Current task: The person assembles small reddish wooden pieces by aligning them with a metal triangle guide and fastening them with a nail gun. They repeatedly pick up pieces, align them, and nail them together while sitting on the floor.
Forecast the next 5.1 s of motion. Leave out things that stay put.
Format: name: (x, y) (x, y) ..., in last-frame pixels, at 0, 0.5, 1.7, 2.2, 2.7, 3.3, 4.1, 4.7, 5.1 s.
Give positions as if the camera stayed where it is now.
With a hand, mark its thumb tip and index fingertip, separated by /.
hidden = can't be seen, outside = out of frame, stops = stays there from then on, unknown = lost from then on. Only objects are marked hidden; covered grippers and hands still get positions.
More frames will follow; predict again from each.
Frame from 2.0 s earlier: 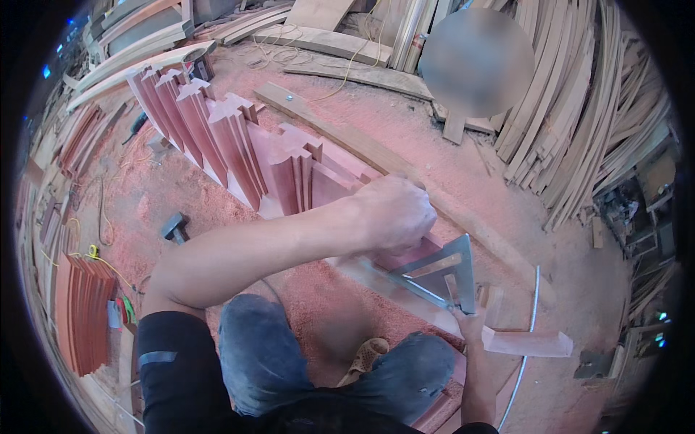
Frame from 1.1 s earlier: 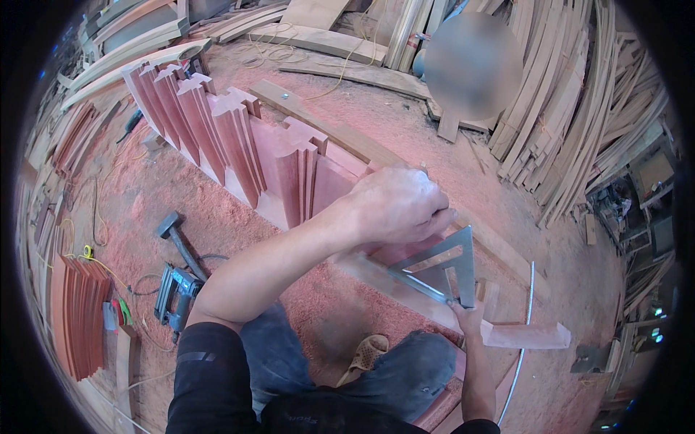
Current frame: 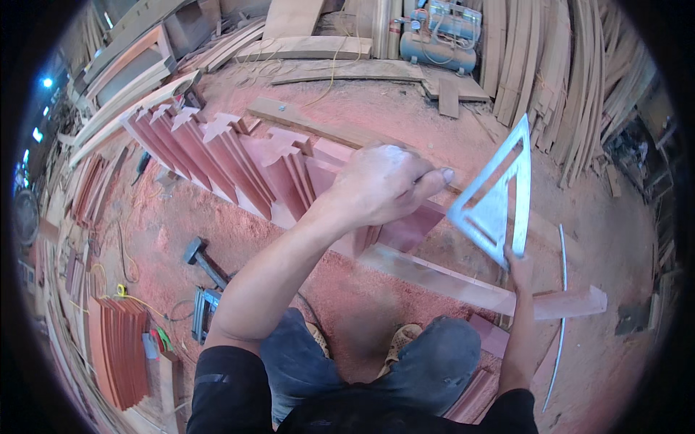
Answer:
metal triangle square: (497, 201) (491, 213) (489, 203) stops
blue nail gun: (205, 312) (205, 312) (205, 312) (205, 312) (205, 312) (205, 312) (207, 309) (210, 312) (84, 224)
small wooden block: hidden hidden hidden (482, 307) (411, 195) (428, 192) hidden hidden hidden
left hand: (443, 179)/(418, 182) (414, 175)/(396, 179) (421, 177)/(398, 181) (448, 185)/(417, 189) (417, 105)/(437, 124) (417, 103)/(439, 136) (224, 313)/(208, 306) (218, 322)/(201, 308) (85, 244)/(85, 250)
right hand: (506, 247)/(508, 251) (484, 221)/(482, 229) (431, 400)/(445, 401) (472, 305)/(473, 305) (377, 219)/(416, 196) (408, 203)/(425, 186) (418, 197)/(423, 180) (402, 238)/(410, 223) (390, 274)/(395, 255)

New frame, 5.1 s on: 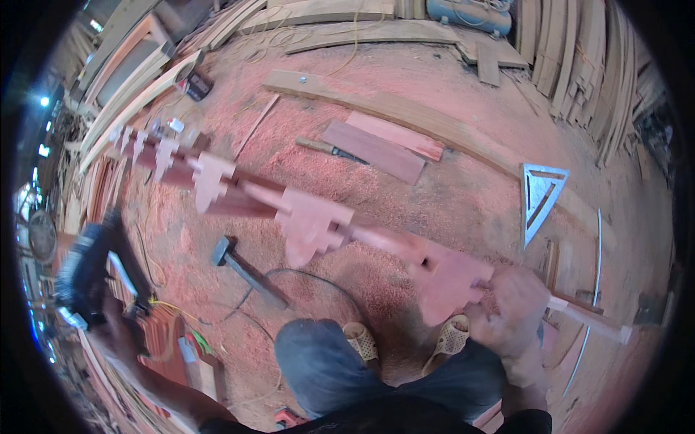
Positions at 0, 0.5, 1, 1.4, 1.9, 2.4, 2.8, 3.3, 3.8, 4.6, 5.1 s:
blue nail gun: (96, 271) (434, 49) (430, 174) (440, 186) (437, 189) (427, 181) (426, 193) (418, 185) (411, 197) stops
left hand: (103, 291)/(105, 293) (414, 100)/(377, 80) (473, 194)/(435, 189) (491, 209)/(436, 199) (515, 208)/(457, 201) (484, 192)/(448, 187) (470, 202)/(446, 202) (457, 192)/(440, 191) (443, 198)/(433, 197) (449, 198)/(433, 195) (450, 200)/(432, 198)
right hand: (467, 299)/(475, 281) (440, 331)/(460, 307) (436, 354)/(448, 327) (440, 349)/(451, 321) (439, 344)/(453, 313) (435, 346)/(449, 317) (435, 352)/(449, 321) (430, 354)/(442, 330) stops

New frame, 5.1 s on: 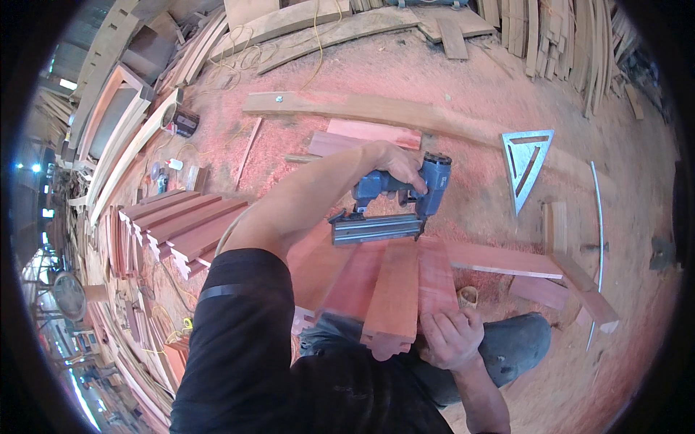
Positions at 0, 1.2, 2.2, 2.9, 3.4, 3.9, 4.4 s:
blue nail gun: (393, 197) (275, 322) (299, 336) stops
small wooden block: hidden (467, 254) (481, 232) (515, 220) (553, 270) (555, 262) (539, 274)
left hand: (425, 196)/(412, 194) (278, 327)/(262, 323) (437, 231)/(423, 218) (405, 196)/(408, 188) (415, 184)/(397, 187) (440, 184)/(410, 187) (433, 182)/(407, 185)
right hand: (420, 336)/(425, 314) (452, 254)/(459, 240) (473, 252)/(476, 227) (502, 223)/(496, 217) (542, 274)/(539, 265) (561, 261)/(558, 248) (561, 264)/(543, 254)

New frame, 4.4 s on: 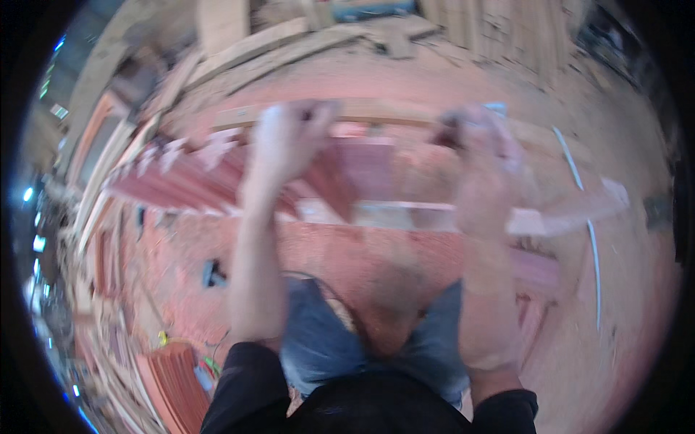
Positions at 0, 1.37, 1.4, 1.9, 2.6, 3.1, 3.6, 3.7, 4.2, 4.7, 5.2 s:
molded reddish wooden post: hidden hidden hidden (549, 181) (455, 163) (441, 168) (427, 172) (422, 170) (419, 167) (419, 169) (428, 166)
left hand: (331, 107)/(317, 124) (337, 104)/(324, 117) (340, 103)/(326, 115) (348, 97)/(341, 113) (355, 99)/(351, 113) (354, 99)/(347, 114) (345, 99)/(339, 110) stops
right hand: (465, 107)/(441, 112) (492, 336)/(499, 331) (494, 334)/(500, 328) (567, 183)/(555, 166) (432, 184)/(460, 147) (424, 194)/(440, 164) (402, 225)/(413, 193) (396, 223)/(415, 187) (422, 196)/(420, 165) (423, 201)/(430, 147) (399, 226)/(416, 200)

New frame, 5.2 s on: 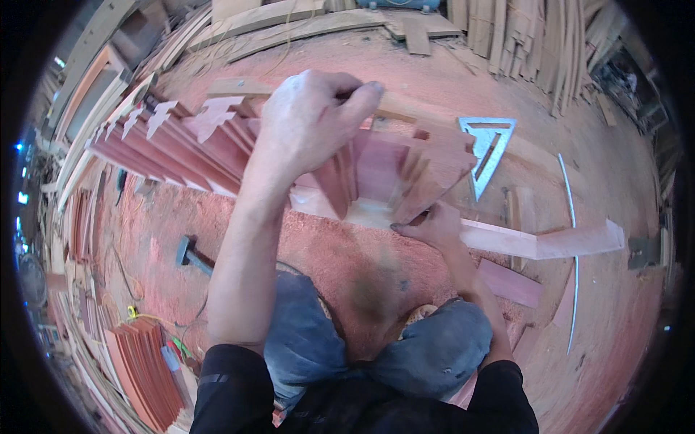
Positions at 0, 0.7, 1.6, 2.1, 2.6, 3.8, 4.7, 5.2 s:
molded reddish wooden post: (434, 174) (443, 178) (418, 183) (427, 175) (427, 175) (461, 179) (436, 182) (444, 175)
left hand: (376, 89)/(357, 96) (383, 93)/(358, 95) (378, 151)/(376, 133) (383, 148)/(372, 139) (388, 157)/(371, 139) (408, 147)/(389, 142) (236, 289)/(224, 283) (247, 289)/(230, 282)
right hand: (395, 231)/(415, 206) (401, 230)/(414, 201) (422, 157)/(411, 117) (428, 172)/(439, 108) (392, 229)/(415, 201) (407, 230)/(418, 200) (398, 230)/(414, 220) (412, 232)/(424, 212)

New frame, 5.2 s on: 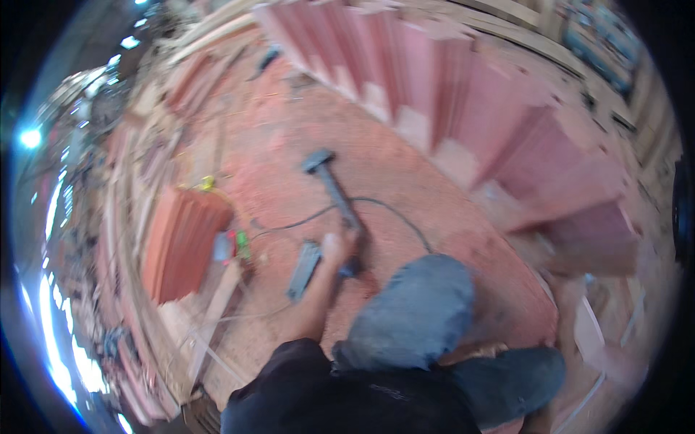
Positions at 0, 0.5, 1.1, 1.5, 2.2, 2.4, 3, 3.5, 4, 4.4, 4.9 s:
blue nail gun: (320, 266) (320, 267) (305, 270) (296, 137) hidden (646, 95) (635, 120) (598, 154) (580, 169) (570, 174) (575, 172)
molded reddish wooden post: (586, 247) (599, 267) (570, 282) (558, 273) (550, 265) (556, 260) (532, 298) (523, 320) (507, 325) (495, 340) (513, 331)
left hand: (357, 231)/(342, 215) (338, 267)/(319, 249) (320, 267)/(308, 255) (285, 145)/(278, 141) (615, 79)/(607, 58) (603, 127)/(610, 111) (585, 159)/(591, 135) (581, 191)/(572, 176) (581, 196)/(560, 192) (574, 200)/(555, 198) (577, 200)/(558, 198)
right hand: (539, 275)/(554, 265) (546, 274)/(564, 265) (527, 273)/(540, 258) (542, 259)/(549, 253) (513, 280)/(538, 272) (518, 271)/(539, 256) (514, 298)/(527, 284) (500, 325)/(516, 313) (510, 301)/(527, 290) (501, 311)/(517, 298) (526, 295)/(530, 291)

